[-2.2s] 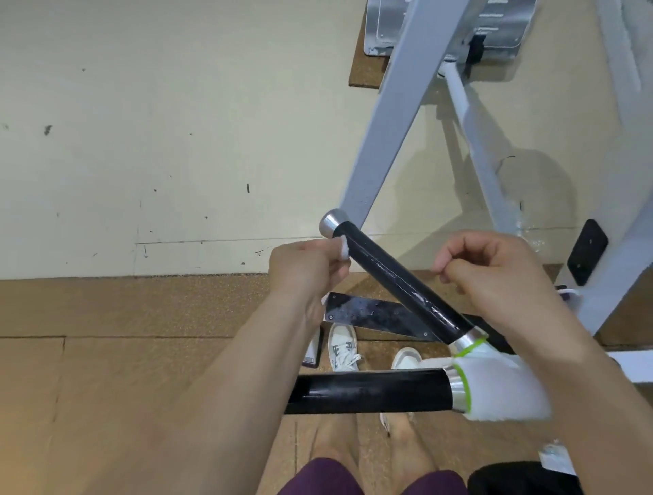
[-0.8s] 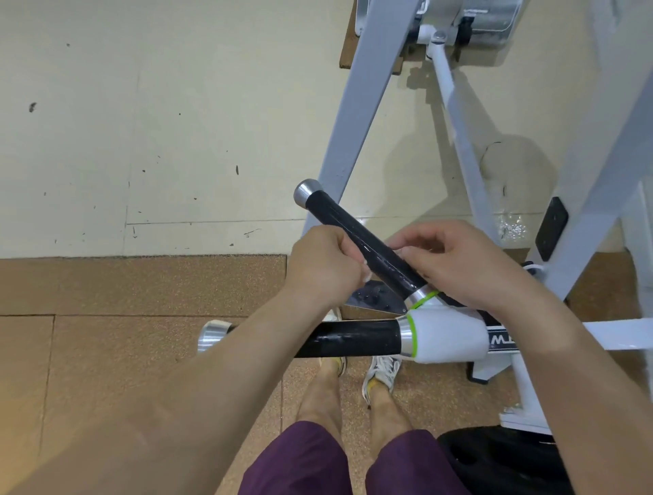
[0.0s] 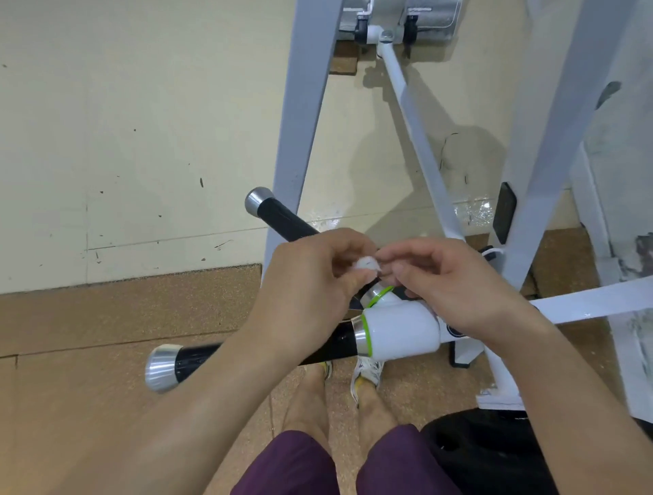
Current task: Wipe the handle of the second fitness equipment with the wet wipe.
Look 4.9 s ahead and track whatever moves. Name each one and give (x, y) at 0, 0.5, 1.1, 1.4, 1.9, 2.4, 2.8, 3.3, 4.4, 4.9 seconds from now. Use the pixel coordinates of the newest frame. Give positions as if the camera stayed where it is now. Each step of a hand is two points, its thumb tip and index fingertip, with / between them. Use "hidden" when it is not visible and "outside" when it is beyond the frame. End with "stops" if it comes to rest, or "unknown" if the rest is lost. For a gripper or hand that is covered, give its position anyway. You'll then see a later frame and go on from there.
white wet wipe: (366, 265) (385, 270) (367, 257) (353, 248) (350, 249) (345, 241) (331, 235) (341, 241) (301, 215) (274, 210)
left hand: (374, 271)/(380, 262) (376, 268)/(391, 253) (364, 278)/(344, 236) (362, 278)/(340, 238) (363, 280)/(325, 222) (358, 277)/(347, 233) (329, 249)/(310, 214) (331, 249)/(294, 214) (284, 218)/(270, 179) (255, 194)/(266, 183)
right hand: (391, 263)/(373, 259) (386, 272)/(382, 264) (366, 260)/(374, 262) (358, 254)/(367, 256) (355, 259)/(354, 249) (340, 246)/(351, 250) (331, 241)/(336, 239) (344, 245)/(346, 244) (305, 220)/(303, 214) (282, 209)/(275, 204)

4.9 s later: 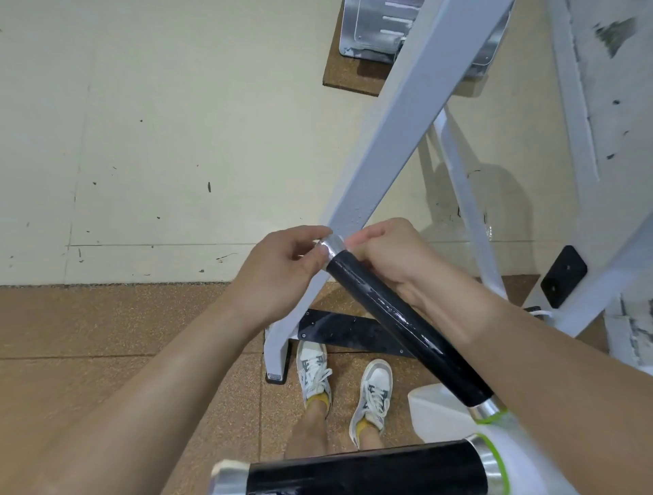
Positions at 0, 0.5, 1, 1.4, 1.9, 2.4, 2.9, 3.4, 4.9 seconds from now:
white wet wipe: (351, 269) (319, 260) (303, 272) (304, 272) outside outside hidden outside outside
left hand: (328, 245)/(339, 231) (332, 275)/(359, 243) (303, 275)/(306, 272) (309, 271)/(305, 274) outside outside unknown
right hand: (350, 260)/(345, 255) (324, 259)/(315, 255) (384, 269)/(366, 269) (396, 270)/(378, 256) outside unknown

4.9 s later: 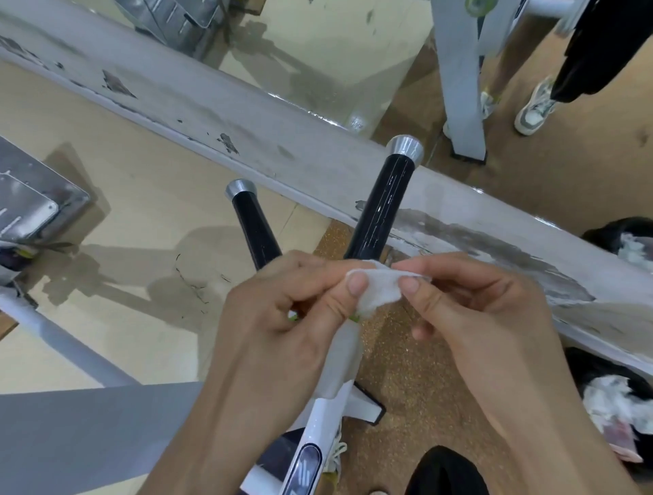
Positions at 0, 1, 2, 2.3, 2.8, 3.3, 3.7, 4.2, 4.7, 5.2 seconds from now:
white wet wipe: (380, 286) (347, 284) (338, 276) (348, 253) (361, 251) (375, 244) (371, 251) (387, 198) (372, 215) (393, 198)
left hand: (377, 277)/(393, 275) (336, 279)/(367, 279) (337, 282)/(344, 248) (338, 281)/(349, 251) (345, 267)/(371, 237) (368, 250)/(382, 228) (383, 279)/(375, 220) (386, 275)/(383, 213) (383, 276)/(397, 225) (383, 276)/(369, 194)
right hand: (402, 285)/(396, 271) (336, 285)/(328, 273) (351, 270)/(339, 272) (358, 245)/(348, 251) (370, 233)/(358, 238) (377, 247)/(377, 233) (375, 252)/(373, 241) (398, 202)/(396, 193) (380, 226)/(378, 217) (379, 192)/(374, 197)

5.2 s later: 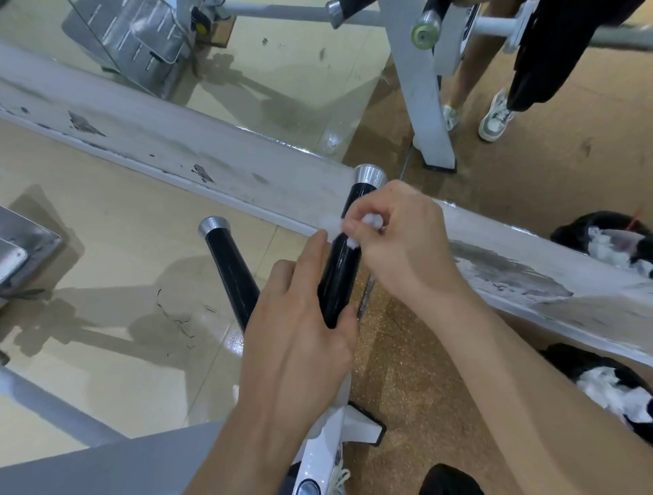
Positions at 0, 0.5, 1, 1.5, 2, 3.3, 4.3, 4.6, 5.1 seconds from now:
white wet wipe: (359, 227) (350, 243) (374, 189) (370, 204) (363, 187) (342, 175) (349, 183) (349, 189) (347, 193)
left hand: (356, 306)/(333, 227) (356, 295)/(357, 262) (355, 285)/(354, 265) (361, 286)/(357, 254) (363, 285)/(349, 240) (364, 165)/(366, 175) (360, 182)/(353, 189) (358, 187)/(352, 193) (347, 199)/(356, 196)
right hand: (345, 221)/(341, 228) (345, 242)/(336, 253) (369, 186)/(358, 195) (360, 202)/(349, 210) (357, 183)/(351, 188) (388, 216)/(368, 175) (369, 233)/(361, 177) (355, 256)/(357, 204) (356, 264)/(347, 216)

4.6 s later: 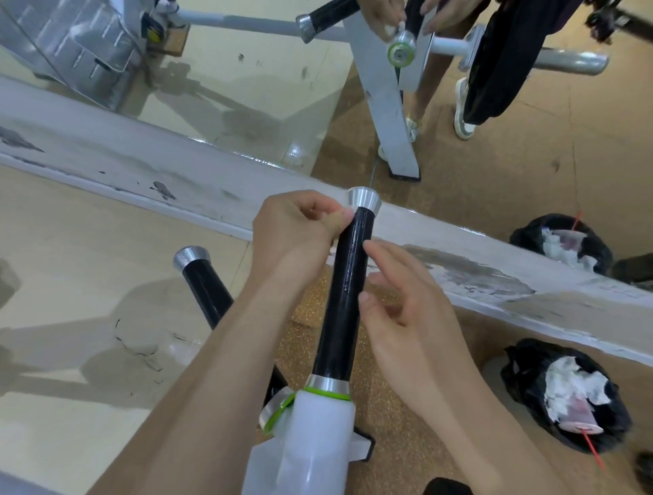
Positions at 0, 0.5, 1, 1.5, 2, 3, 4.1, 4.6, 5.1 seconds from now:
white wet wipe: (347, 214) (347, 220) (330, 257) (332, 264) (330, 233) (333, 278) (321, 346) (361, 343) (374, 361)
left hand: (356, 212)/(351, 219) (346, 226)/(358, 223) (333, 264)/(334, 272) (329, 267)/(334, 268) (337, 281)/(324, 270) (339, 273)/(342, 291) (325, 355)/(311, 355) (330, 410)/(337, 405) (359, 383)/(391, 330)
right hand: (361, 287)/(359, 232) (362, 295)/(349, 244) (365, 307)/(353, 253) (355, 252)/(323, 214) (327, 230)/(304, 229) (343, 278)/(326, 256) (356, 377)/(347, 317) (357, 415)/(355, 363) (357, 373)/(364, 344)

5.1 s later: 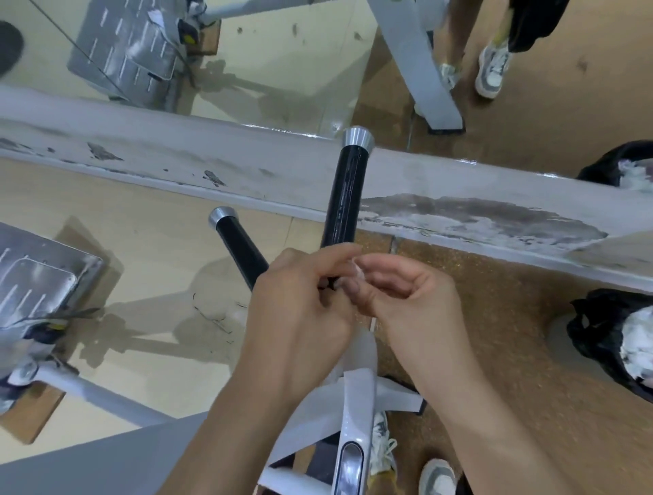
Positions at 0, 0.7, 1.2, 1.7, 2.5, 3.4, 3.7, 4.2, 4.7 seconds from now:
white wet wipe: (356, 270) (363, 254) (365, 235) (364, 230) (372, 180) (368, 134) (342, 133) (250, 188) (218, 240)
left hand: (342, 288)/(368, 242) (356, 257)/(347, 224) (349, 257)/(345, 213) (351, 257)/(345, 213) (349, 234)/(348, 189) (347, 224)/(339, 180) (344, 222)/(333, 173) (240, 188)/(246, 185) (193, 240)/(195, 241)
right hand: (342, 281)/(350, 259) (355, 257)/(354, 251) (358, 245)/(364, 232) (355, 242)/(365, 231) (365, 185)/(369, 176) (358, 125)/(355, 134) (341, 120)/(331, 142) (262, 175)/(247, 171) (237, 212)/(228, 209)

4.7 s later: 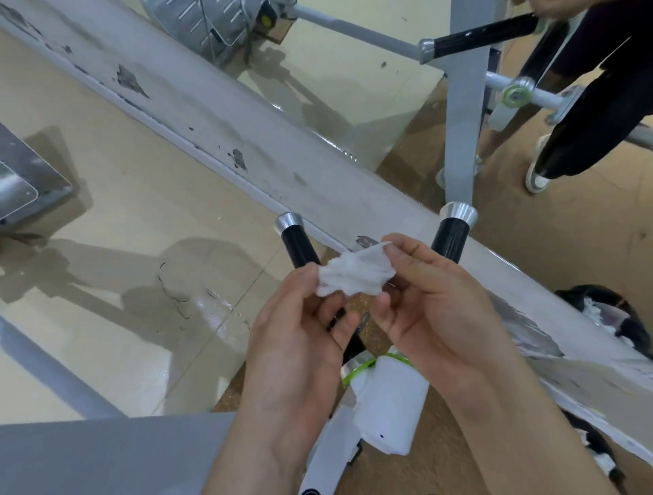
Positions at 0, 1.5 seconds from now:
white wet wipe: (355, 272) (339, 374)
left hand: (325, 261)/(344, 268) (333, 337)/(340, 326)
right hand: (378, 251)/(376, 246) (330, 344)/(321, 343)

